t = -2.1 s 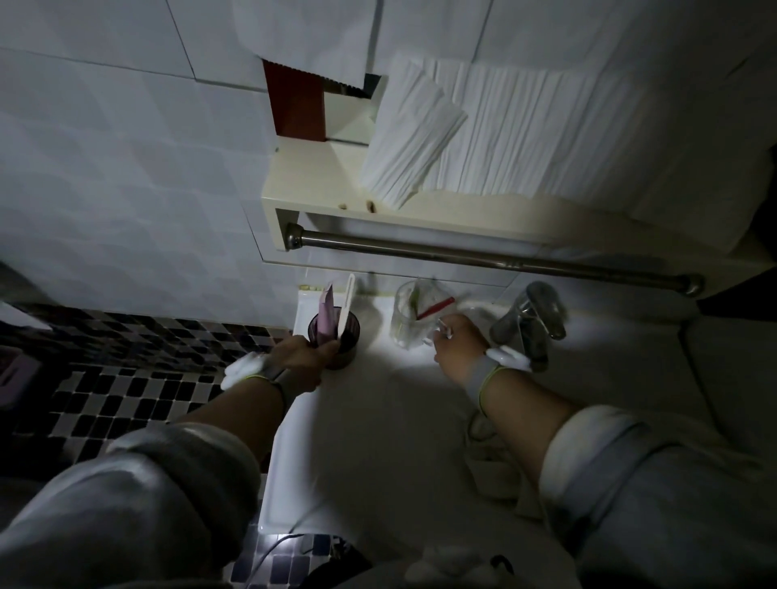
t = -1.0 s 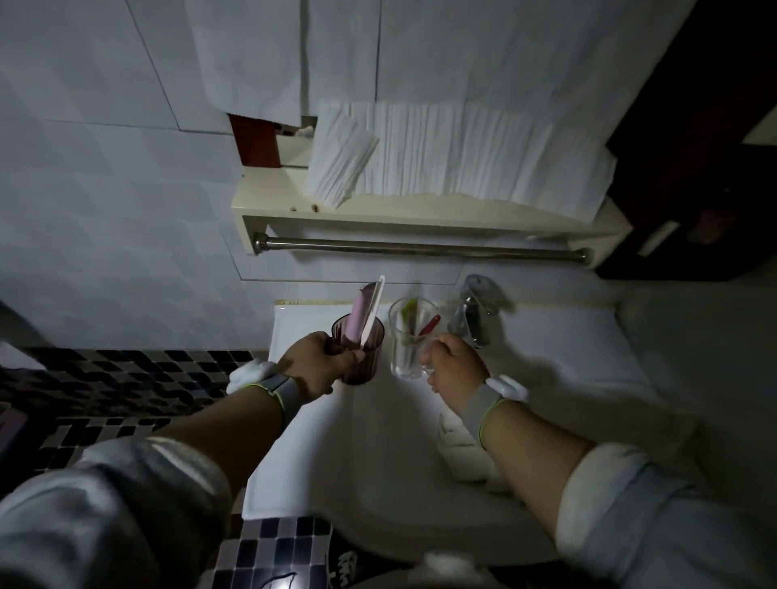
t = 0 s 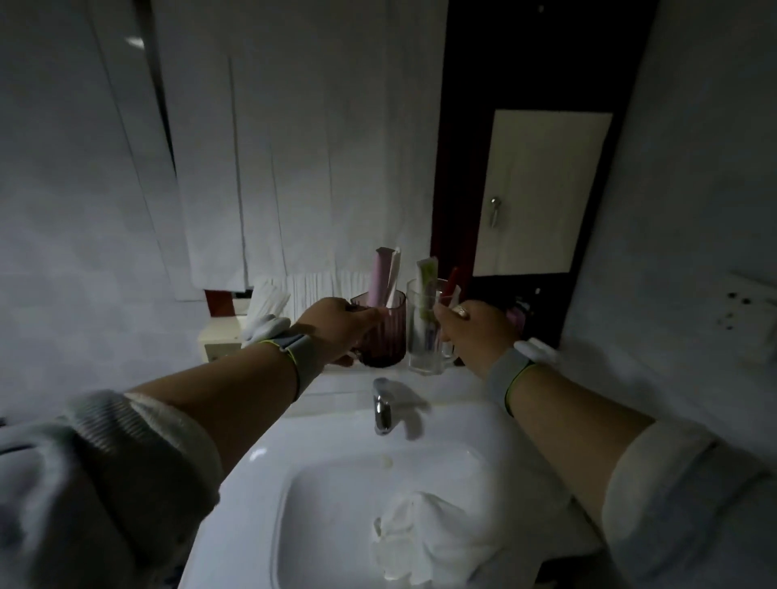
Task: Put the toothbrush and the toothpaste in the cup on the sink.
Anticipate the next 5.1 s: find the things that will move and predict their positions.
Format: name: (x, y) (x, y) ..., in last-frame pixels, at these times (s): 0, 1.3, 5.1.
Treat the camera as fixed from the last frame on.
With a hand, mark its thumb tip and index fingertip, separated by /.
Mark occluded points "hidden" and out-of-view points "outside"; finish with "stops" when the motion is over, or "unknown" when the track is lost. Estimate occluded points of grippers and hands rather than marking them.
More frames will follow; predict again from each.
purple cup with toothbrush and pink toothpaste: (380, 328) (515, 98) (521, 79)
clear mug with red toothbrush and toothpaste: (427, 327) (573, 97) (569, 79)
left hand: (385, 304)/(369, 325) (536, 27)/(525, 52) (504, 108)/(532, 73)
right hand: (439, 302)/(445, 336) (584, 31)/(613, 43) (535, 111)/(522, 87)

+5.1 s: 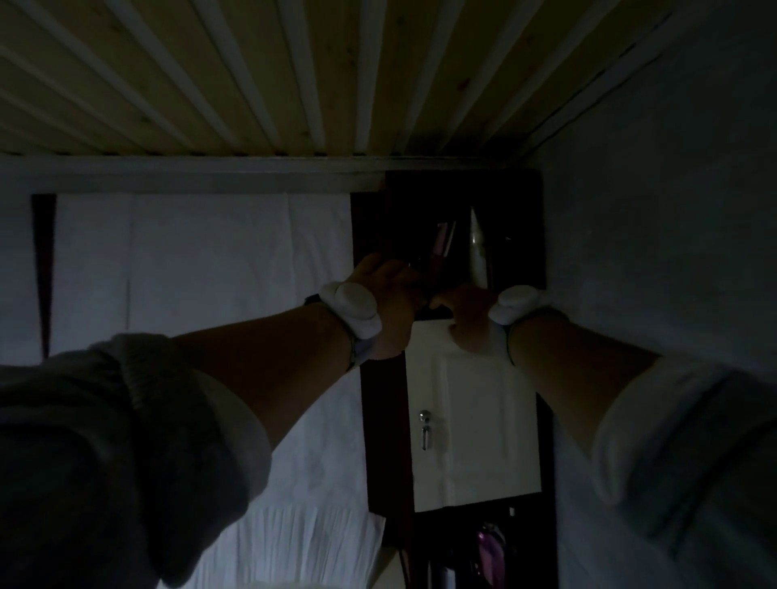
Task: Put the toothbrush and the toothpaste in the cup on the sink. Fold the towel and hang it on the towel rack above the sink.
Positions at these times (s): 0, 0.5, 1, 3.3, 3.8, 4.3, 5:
right hand: (446, 318)/(431, 293) (451, 347)/(441, 317) (450, 551)/(448, 530) outside outside outside outside

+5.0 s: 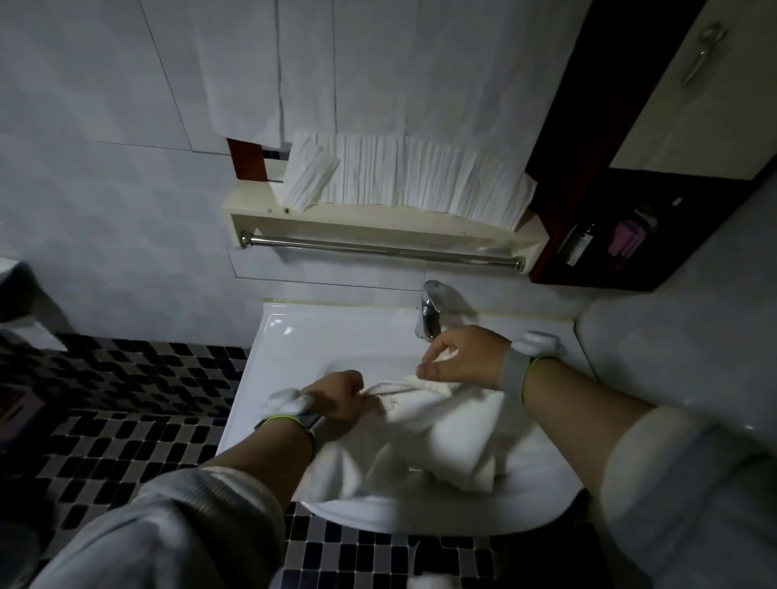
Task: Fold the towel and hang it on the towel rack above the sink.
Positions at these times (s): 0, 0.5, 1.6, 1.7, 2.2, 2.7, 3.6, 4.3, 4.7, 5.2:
white hand towel: (413, 435) (426, 422) (416, 420) (416, 423) (414, 407) (418, 430) (436, 444) (429, 444) (446, 387) (456, 382)
left hand: (381, 394)/(355, 402) (349, 396)/(335, 396) (355, 335)/(336, 359) (354, 382)/(340, 375) (327, 353)/(329, 348) (339, 383)/(307, 408) (351, 401)/(343, 417) (352, 412)/(348, 420) (347, 314)/(344, 325) (351, 332)/(343, 336)
right hand: (413, 368)/(427, 362) (466, 362)/(483, 373) (473, 357)/(498, 376) (475, 397)/(498, 388) (495, 366)/(503, 369) (502, 401)/(526, 403) (508, 434)/(531, 444) (506, 469)/(519, 454) (526, 355)/(544, 349) (537, 320)/(559, 312)

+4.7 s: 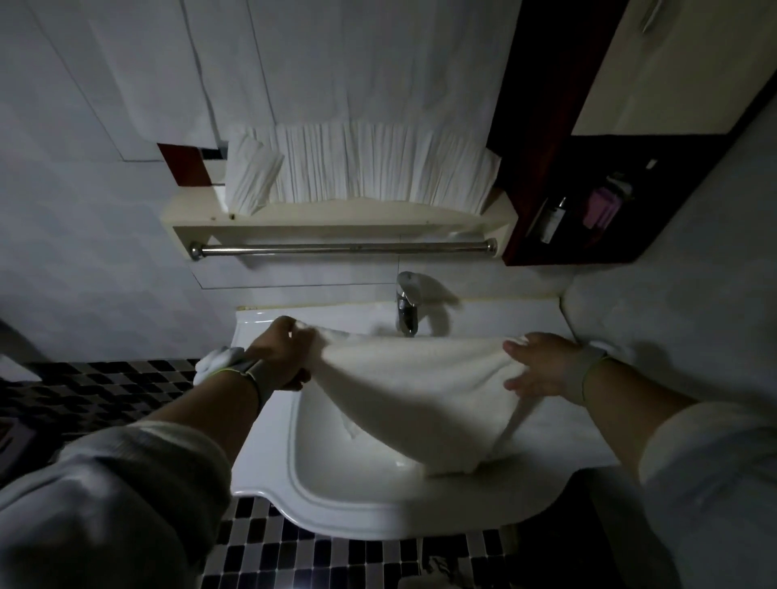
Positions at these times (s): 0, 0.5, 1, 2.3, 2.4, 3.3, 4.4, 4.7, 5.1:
white hand towel: (415, 391) (422, 384) (426, 399) (423, 452) (424, 461) (441, 455) (439, 461) (437, 454) (432, 427)
left hand: (308, 322)/(308, 333) (314, 340)/(307, 345) (328, 331)/(321, 347) (318, 463)/(316, 465) (317, 478)/(313, 481) (339, 482)/(337, 487) (334, 496)/(330, 501) (340, 479)/(334, 470) (330, 418)/(329, 413)
right hand: (502, 344)/(523, 334) (510, 307)/(535, 294) (510, 391)/(520, 372) (518, 460)/(528, 453) (514, 461)/(519, 452) (517, 447)/(536, 455) (525, 444)/(528, 437) (520, 435)/(524, 409) (524, 405)/(522, 393)

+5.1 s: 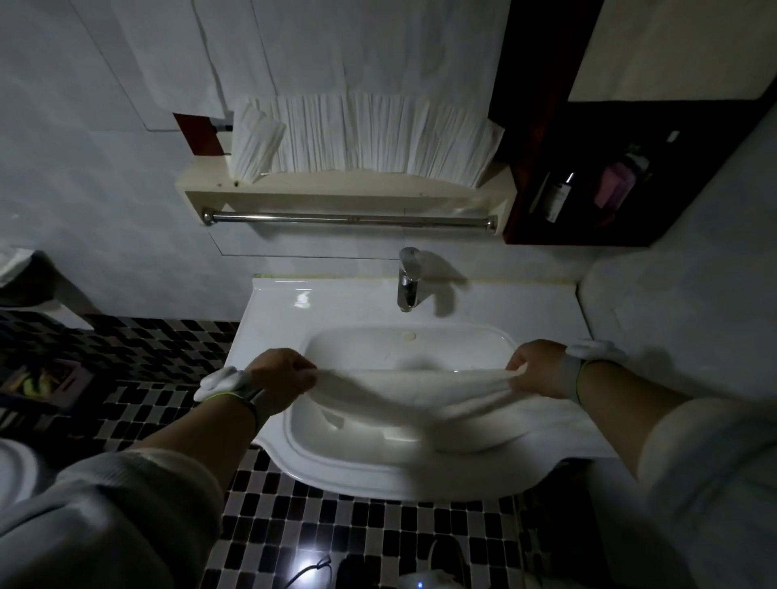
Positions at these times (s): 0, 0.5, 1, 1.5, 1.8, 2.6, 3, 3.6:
white hand towel: (410, 396) (410, 374) (396, 424) (397, 428) (399, 428) (399, 442) (398, 428) (396, 448)
left hand: (314, 377)/(314, 374) (304, 342)/(298, 345) (297, 421)/(301, 421) (311, 422)/(306, 422) (307, 452)/(313, 446) (311, 452)/(307, 445) (312, 422)/(314, 419) (315, 442)/(308, 448)
right hand: (506, 384)/(508, 373) (499, 383)/(512, 375) (492, 442)/(509, 443) (482, 434)/(500, 433) (482, 465)/(483, 453) (473, 452)/(489, 443) (476, 439)/(485, 431) (477, 454)/(493, 448)

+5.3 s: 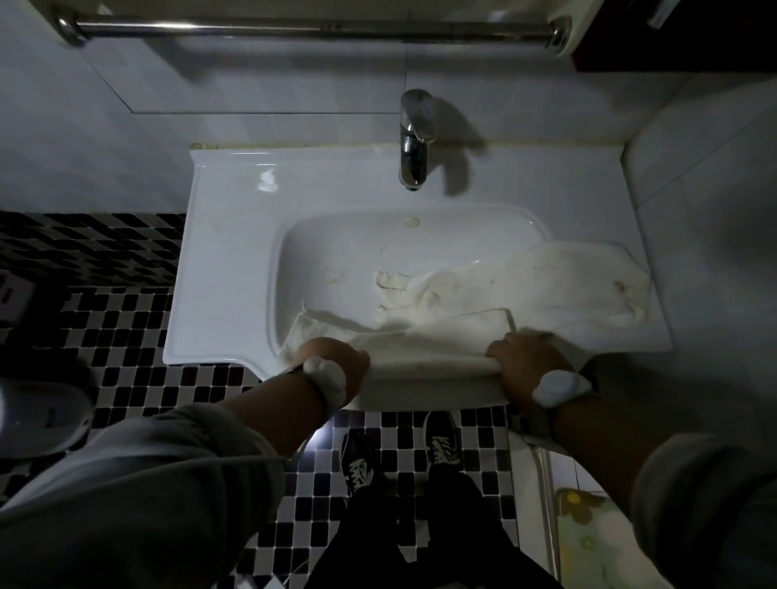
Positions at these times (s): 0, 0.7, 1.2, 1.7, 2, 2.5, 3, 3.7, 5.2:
white hand towel: (413, 349) (417, 312) (343, 313) (328, 310) (303, 262) (327, 186) (291, 167) (189, 102) (162, 101)
left hand: (357, 371)/(357, 361) (317, 340)/(317, 347) (352, 344)/(353, 303) (313, 184)/(330, 227) (248, 101)/(274, 161) outside/(252, 102) outside/(204, 68) (117, 16)/(157, 61) (113, 32)/(157, 57)
right hand: (507, 369)/(495, 361) (490, 237)/(497, 240) (347, 208)/(355, 191) (323, 168)/(400, 195) (359, 107)/(388, 147) (320, 67)/(344, 79) (290, 42)/(306, 52) outside/(209, 10) (174, 79)/(176, 77)

